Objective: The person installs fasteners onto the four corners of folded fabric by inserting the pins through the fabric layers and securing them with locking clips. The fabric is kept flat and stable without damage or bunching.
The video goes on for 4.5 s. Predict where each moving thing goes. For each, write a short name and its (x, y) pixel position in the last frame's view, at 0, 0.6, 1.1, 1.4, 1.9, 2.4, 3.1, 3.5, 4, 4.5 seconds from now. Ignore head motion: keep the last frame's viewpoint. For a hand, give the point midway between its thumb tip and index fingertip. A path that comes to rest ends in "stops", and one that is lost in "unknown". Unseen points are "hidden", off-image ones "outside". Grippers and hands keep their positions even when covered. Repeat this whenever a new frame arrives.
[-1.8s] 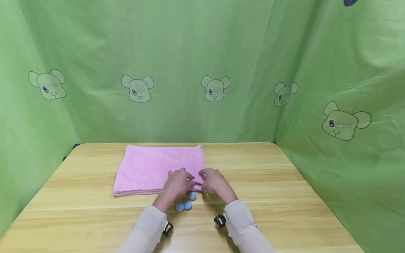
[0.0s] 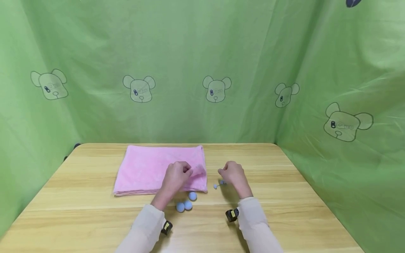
small blue-headed pin: hidden hidden hidden hidden (219, 173) (212, 175) (201, 179) hidden hidden hidden
right hand: (231, 172) (234, 181) (236, 182) (236, 179) (227, 169) (221, 173) (210, 178) stops

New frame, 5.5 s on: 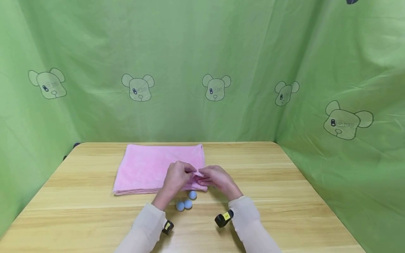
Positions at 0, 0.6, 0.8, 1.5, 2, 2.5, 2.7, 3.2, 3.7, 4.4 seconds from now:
round blue locking cap: (192, 195) (192, 195) (192, 195) hidden hidden (196, 187) (197, 183) (195, 168) (194, 165) (198, 167)
left hand: (205, 172) (204, 174) (202, 177) (205, 194) (203, 195) (208, 190) (210, 185) (207, 166) (206, 164) (208, 166)

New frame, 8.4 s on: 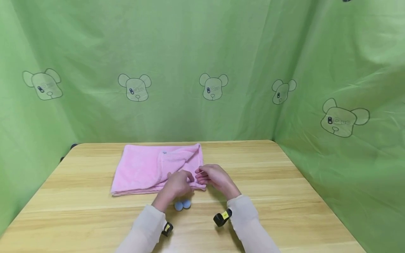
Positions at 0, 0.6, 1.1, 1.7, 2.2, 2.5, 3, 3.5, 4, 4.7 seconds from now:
small blue-headed pin: hidden hidden hidden hidden (221, 179) (220, 179) (219, 178) (217, 177) (214, 176) (209, 174)
left hand: (204, 185) (199, 174) unknown
right hand: (207, 170) (205, 169) (208, 171) (210, 168) (229, 170) (229, 179) (230, 180) (227, 174) (225, 173) (217, 170)

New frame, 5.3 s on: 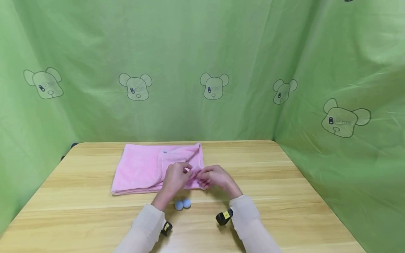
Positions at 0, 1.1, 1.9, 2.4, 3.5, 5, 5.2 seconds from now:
round blue locking cap: (187, 204) (187, 204) (187, 204) (187, 204) (187, 204) hidden (194, 182)
left hand: (203, 170) (204, 172) (203, 172) (204, 173) (201, 185) (198, 195) (204, 185)

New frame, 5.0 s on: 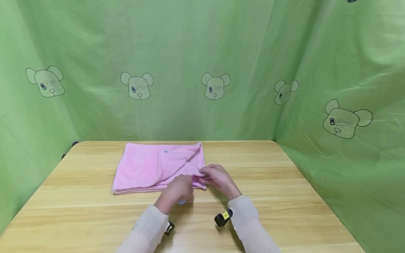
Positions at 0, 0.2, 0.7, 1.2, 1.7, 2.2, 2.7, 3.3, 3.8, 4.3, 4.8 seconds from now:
round blue locking cap: hidden (195, 182) (190, 166) (192, 167) stops
left hand: (199, 194) (205, 184) (203, 165) (204, 166) stops

